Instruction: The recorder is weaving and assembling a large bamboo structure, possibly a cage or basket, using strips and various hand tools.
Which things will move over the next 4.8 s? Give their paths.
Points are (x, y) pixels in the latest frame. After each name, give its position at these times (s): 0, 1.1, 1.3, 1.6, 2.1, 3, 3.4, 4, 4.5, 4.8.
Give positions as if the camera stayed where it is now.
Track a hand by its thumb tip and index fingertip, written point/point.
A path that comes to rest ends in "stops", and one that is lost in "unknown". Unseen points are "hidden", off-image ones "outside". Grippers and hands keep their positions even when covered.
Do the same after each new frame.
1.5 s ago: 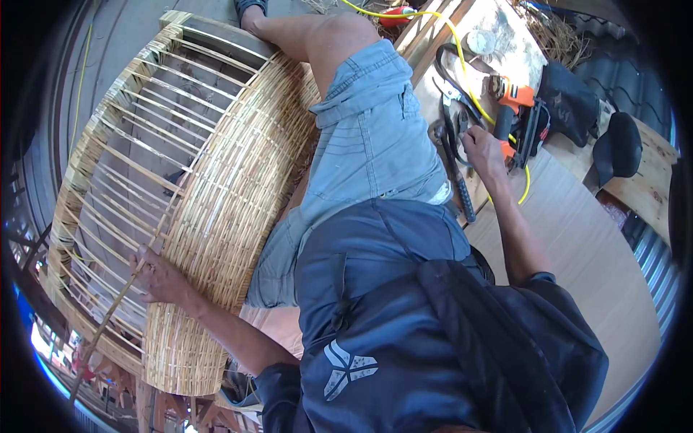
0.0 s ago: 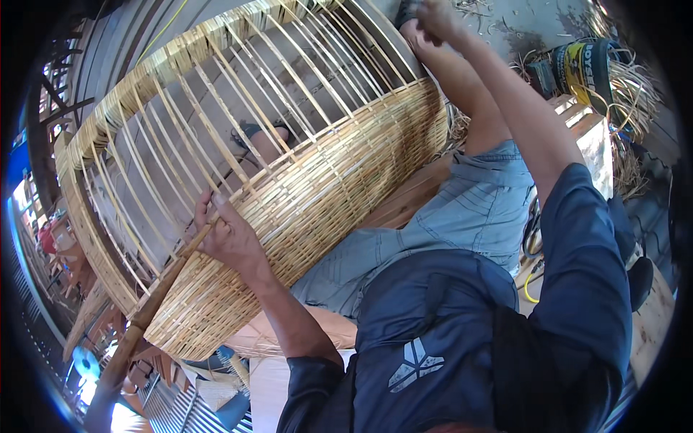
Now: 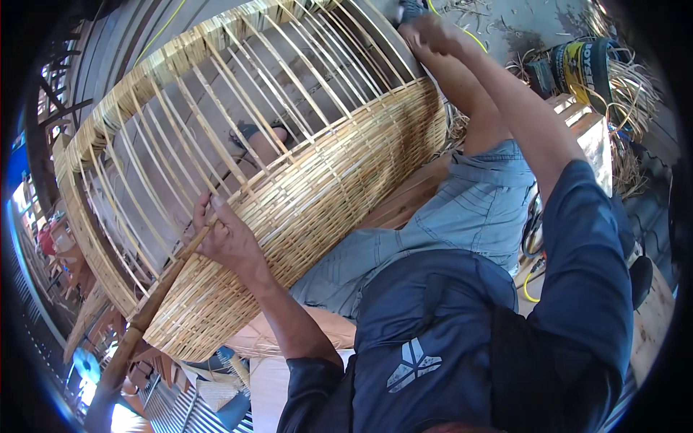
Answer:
dark-handled knife: hidden (339, 118) (296, 76) (259, 95) hidden hidden hidden hidden hidden hidden
long thin bamboo strip: (186, 251) (182, 242) (172, 237) (188, 260) (154, 265) (169, 189) (269, 215) (229, 167) (199, 178) (206, 181)
left hand: (220, 202)/(226, 206) (224, 203)/(217, 205) (223, 205)/(216, 204) (224, 206)/(218, 205) (189, 233)/(183, 227) (142, 179)/(150, 170) (320, 187)/(312, 182) (184, 167)/(179, 167) (184, 189)/(161, 177) (181, 188)/(161, 179)
right hand: (415, 41)/(419, 40) (361, 82)/(343, 81) (322, 81)/(329, 90) (276, 108)/(299, 120) (553, 219)/(549, 217) (229, 203)/(239, 194) (211, 136)/(207, 137) (252, 173)/(259, 174) (225, 179)/(230, 172) (231, 179)/(237, 178)

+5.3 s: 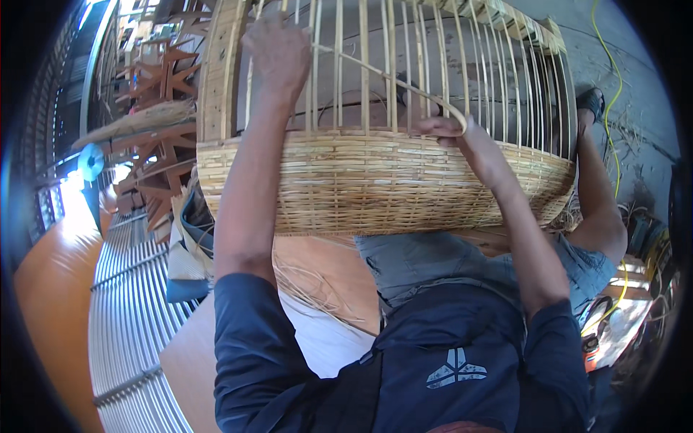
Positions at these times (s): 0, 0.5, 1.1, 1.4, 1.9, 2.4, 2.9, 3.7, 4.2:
long thin bamboo strip: (379, 73) (336, 59) (219, 94) (338, 65) (289, 84) (284, 88) (259, 89) (361, 114) (361, 114)
left hand: (307, 31)/(296, 31) (218, 30)/(211, 29) (93, 140)/(95, 121) (245, 69)/(247, 56) (223, 88)/(217, 83) (228, 90)/(216, 106) (208, 96)/(202, 98) (204, 174)/(229, 167) (243, 218)/(248, 203)
right hand: (457, 101)/(421, 118) (430, 112)/(435, 125) (270, 104)/(275, 98) (353, 116)/(361, 119) (327, 102)/(336, 99) (316, 96)/(317, 94) (282, 87)/(297, 84) (650, 257)/(646, 253) (530, 358)/(530, 360)

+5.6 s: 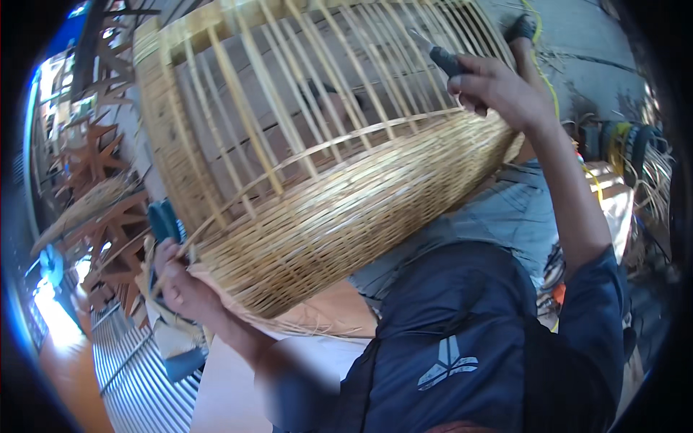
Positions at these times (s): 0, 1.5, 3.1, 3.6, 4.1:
dark-handled knife: (440, 57) (347, 173) (492, 65) (557, 122) hidden
long thin bamboo strip: (279, 167) (254, 222) (273, 211) (274, 197) (269, 177)
left hand: (168, 257)/(173, 245) (152, 270)/(180, 277) (153, 265)/(174, 282) (150, 264)/(167, 283) (145, 258)/(159, 275)
right hand: (453, 78)/(452, 88) (374, 143)/(396, 157) (501, 82)/(507, 89) (564, 147)/(561, 163) (561, 288)/(568, 289)

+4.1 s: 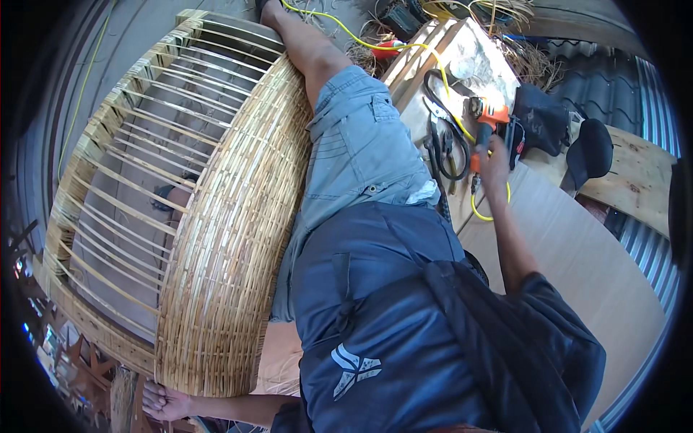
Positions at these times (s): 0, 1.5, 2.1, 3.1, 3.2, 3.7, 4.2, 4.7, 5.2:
orange pneumatic nail gun: (493, 128) (137, 376) (139, 385) (434, 98) (483, 112) (487, 141) (482, 148) stops
small dark hammer: (440, 189) (440, 189) (440, 189) (440, 189) (440, 189) (440, 189) (358, 219) (209, 271) (164, 344)
long thin bamboo strip: (165, 292) hidden (160, 374) hidden hidden (158, 386) stops
right hand: (474, 153)/(483, 147) (177, 335)/(162, 297) (179, 346)/(161, 306) (462, 100)/(459, 63) (490, 122)/(505, 91) (466, 159)/(485, 143) (441, 149)/(444, 144) (264, 266)/(249, 243) (196, 332)/(198, 315)

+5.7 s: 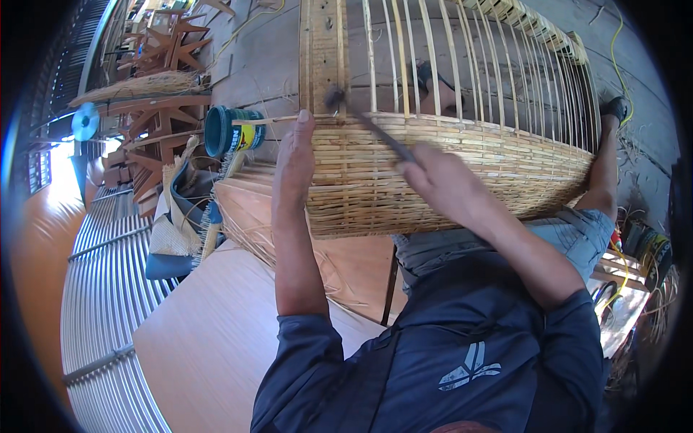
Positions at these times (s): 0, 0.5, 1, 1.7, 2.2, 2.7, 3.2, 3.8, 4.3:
small dark hammer: (374, 130) (459, 121) hidden hidden hidden hidden hidden (531, 352) hidden
black-handled shears: (582, 308) (582, 308) (582, 308) (605, 295) (497, 180) (357, 163) (560, 169) (555, 328) hidden
long thin bamboo strip: (276, 119) (276, 119) (276, 119) (276, 118) (298, 109) (342, 53) hidden hidden hidden
left hand: (304, 114)/(321, 125) (291, 133)/(297, 122) (295, 114)/(297, 117) (254, 128)/(281, 113) (299, 80)/(306, 88) (345, 65)/(327, 79) (293, 84)/(293, 70) (301, 70)/(290, 71) (455, 56)/(395, 6)
right hand: (406, 161)/(420, 164) (497, 182)/(506, 185) (538, 334)/(541, 334) (597, 304)/(598, 295) (520, 168)/(483, 200) (366, 125)/(338, 174) (566, 164)/(539, 184) (601, 301)/(601, 296) (658, 262)/(659, 261)

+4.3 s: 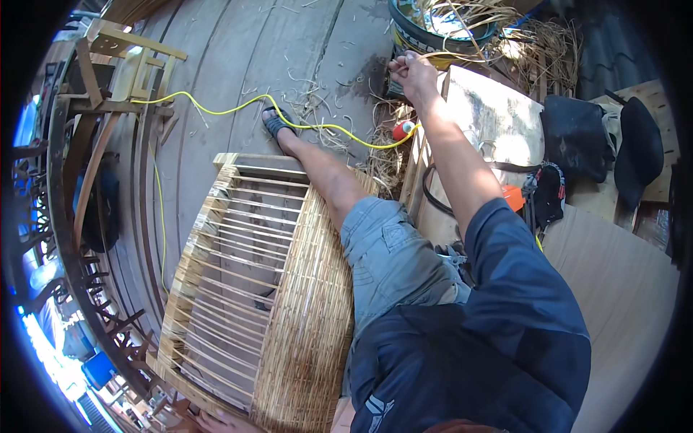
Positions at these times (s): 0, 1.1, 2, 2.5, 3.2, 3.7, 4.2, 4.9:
long folded bamboo strip: (439, 55) (284, 227) (247, 303) (265, 314) (410, 422) hidden hidden hidden
left hand: (218, 407)/(203, 409) (209, 345)/(211, 353) (218, 429)/(221, 431) outside (426, 402)/(427, 400) (298, 420)/(300, 421) (214, 415)/(217, 417) (191, 401)/(185, 396)
right hand: (406, 59)/(406, 54) (344, 142)/(340, 137) (324, 146)/(320, 141) (327, 115)/(323, 117) (235, 277)/(231, 270) (345, 132)/(342, 132) (457, 45)/(463, 36) (441, 40)/(440, 46)

